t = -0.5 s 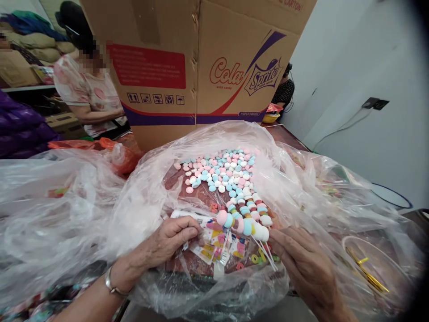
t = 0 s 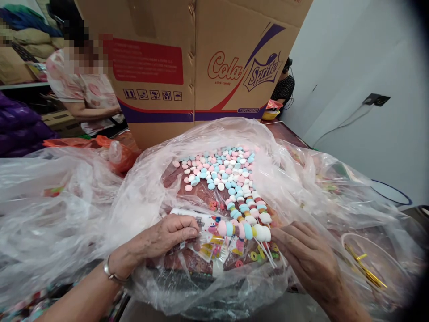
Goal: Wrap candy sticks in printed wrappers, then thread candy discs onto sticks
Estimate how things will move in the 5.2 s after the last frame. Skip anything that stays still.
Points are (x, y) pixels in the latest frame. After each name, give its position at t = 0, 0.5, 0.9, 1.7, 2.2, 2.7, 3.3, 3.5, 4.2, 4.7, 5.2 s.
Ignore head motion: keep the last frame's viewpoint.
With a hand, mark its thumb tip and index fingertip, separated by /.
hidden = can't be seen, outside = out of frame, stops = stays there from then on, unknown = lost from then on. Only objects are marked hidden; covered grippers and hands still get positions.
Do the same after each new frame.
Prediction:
candy stick with white bottom disc: (245, 231) (247, 233) (234, 241) (225, 244) (220, 245) (212, 241) (207, 245) (205, 250) (205, 248) (211, 252) (217, 233)
clear printed wrapper: (201, 241) (201, 240) (207, 242) (209, 243) (211, 245) (195, 241) (195, 245) (198, 249) (196, 248) (205, 251) (207, 228)
left hand: (199, 231)/(196, 244) (199, 228)/(196, 242) (208, 237)/(204, 248) (217, 262)/(219, 248) (224, 270)/(231, 237) (183, 269)/(188, 238) (196, 258)/(193, 252) (197, 254)/(198, 248) (209, 273)/(207, 246) (211, 265)/(216, 243) (220, 262)/(235, 217)
right hand: (279, 239)/(268, 236) (280, 242)/(271, 239) (267, 243)/(256, 244) (251, 243)/(245, 244) (243, 240)/(240, 247) (238, 241)/(234, 248) (235, 246)/(233, 253) (227, 250)/(227, 263) (228, 248)/(225, 255) (227, 253)/(230, 266) (232, 242)/(224, 245)

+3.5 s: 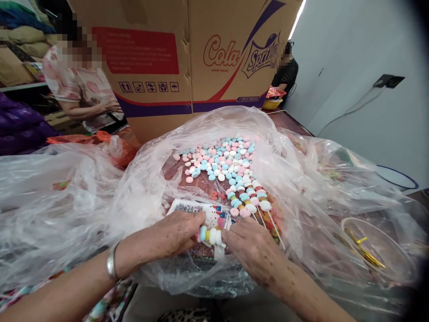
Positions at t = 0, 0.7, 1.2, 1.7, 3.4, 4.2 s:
candy stick with white bottom disc: (204, 234) (204, 232) (210, 237) (212, 218) (205, 200) (198, 206)
clear printed wrapper: (199, 234) (197, 233) (206, 237) (206, 214) (197, 185) (188, 194)
left hand: (199, 239)/(200, 234) (210, 256)/(208, 232) (212, 249)/(217, 229) (219, 244)/(232, 202) (214, 192)/(212, 196) (189, 168)/(188, 179)
right hand: (226, 234)/(227, 246) (227, 232)/(225, 239) (227, 238)/(230, 249) (231, 227)/(224, 230) (215, 217)/(213, 232) (214, 226)/(207, 234)

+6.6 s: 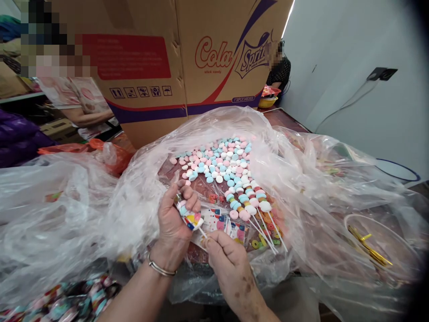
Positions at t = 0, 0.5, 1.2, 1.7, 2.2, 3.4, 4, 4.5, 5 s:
candy stick with white bottom disc: (188, 214) (192, 210) (192, 211) (192, 208) (171, 273) hidden hidden (192, 253) (207, 255)
clear printed wrapper: (184, 209) (190, 209) (190, 210) (192, 209) (174, 273) hidden hidden (195, 250) (208, 253)
gold twist tie: hidden hidden hidden hidden hidden hidden (368, 243) (412, 221) (225, 218)
left hand: (181, 184)/(185, 184) (179, 183)/(183, 186) (198, 185)/(190, 200) (157, 174)/(171, 176) (208, 270)/(216, 283) unknown
right hand: (206, 239)/(206, 256) (218, 230)/(212, 229) (213, 234)/(208, 232) (218, 227)/(208, 230) (208, 273)/(207, 278) (358, 225)/(350, 229) (382, 244)/(373, 247) (414, 223)/(400, 220) (231, 223)/(227, 233)

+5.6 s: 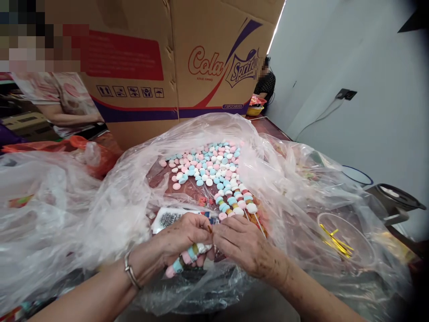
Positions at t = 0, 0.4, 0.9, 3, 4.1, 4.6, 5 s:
clear printed wrapper: hidden hidden hidden (182, 229) (205, 245) (193, 237) (193, 237)
candy stick with pink ends: (224, 206) (224, 206) (224, 206) (224, 206) (224, 206) (224, 206) (229, 197)
left hand: (217, 244)/(216, 239) (211, 261)/(210, 263) (217, 237)/(219, 244) unknown
right hand: (217, 247)/(214, 244) (215, 258)/(215, 261) (228, 228)/(218, 233) (202, 219)/(198, 219) (233, 230)/(229, 241) (244, 220)/(240, 223) (246, 215)/(240, 217)

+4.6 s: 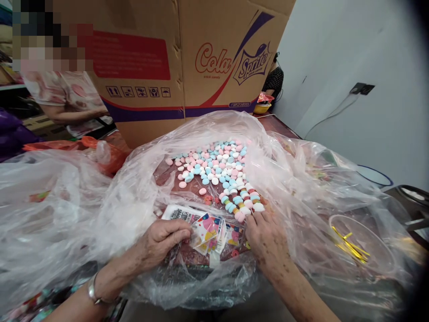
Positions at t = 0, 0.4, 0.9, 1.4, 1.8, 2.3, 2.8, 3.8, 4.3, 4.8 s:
clear printed wrapper: (200, 235) (200, 236) (199, 237) (201, 237) (199, 239) (198, 236) (199, 238) (202, 240) (204, 247) (207, 241)
candy stick with pink ends: (231, 207) (235, 196) (234, 222) (238, 219) (233, 227) (235, 227) (234, 229) (222, 237) (219, 243) (221, 239)
left hand: (189, 232)/(190, 243) (185, 228)/(189, 235) (187, 228)/(191, 234) (189, 232)/(191, 242) (189, 232)/(190, 242) (189, 229)/(188, 240) (190, 232)/(192, 241) (198, 239)/(198, 247) (210, 256)/(216, 253) (212, 250)/(219, 245)
right hand: (251, 220)/(247, 223) (253, 215)/(247, 217) (266, 225)/(254, 223) (269, 221)/(258, 220) (266, 225)/(255, 225) (266, 226)/(256, 225) (265, 227)/(255, 227) (251, 235)/(244, 239) (248, 239)/(240, 243) (245, 240)/(241, 247)

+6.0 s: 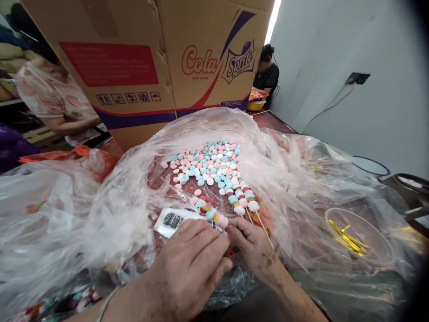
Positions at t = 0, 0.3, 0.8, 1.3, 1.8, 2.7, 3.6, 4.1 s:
clear printed wrapper: (196, 203) (190, 205) (185, 209) (184, 208) (183, 209) (183, 201) (189, 214) (192, 214)
candy stick with pink ends: (209, 213) (205, 213) (199, 218) (196, 219) (192, 222) (193, 217) stops
left hand: (221, 252)/(231, 242) (181, 202)/(177, 200) (188, 186)/(187, 194) (187, 186)/(188, 195) (182, 186)/(184, 191) (198, 196)/(198, 198) (177, 179)/(177, 185) (197, 188)/(194, 197)
right hand: (228, 225)/(226, 237) (226, 227)/(220, 232) (222, 233)/(214, 237) (216, 237)/(209, 240) (211, 244)/(203, 249) (207, 234)/(202, 247) (216, 233)/(209, 239) (211, 231)/(208, 244)

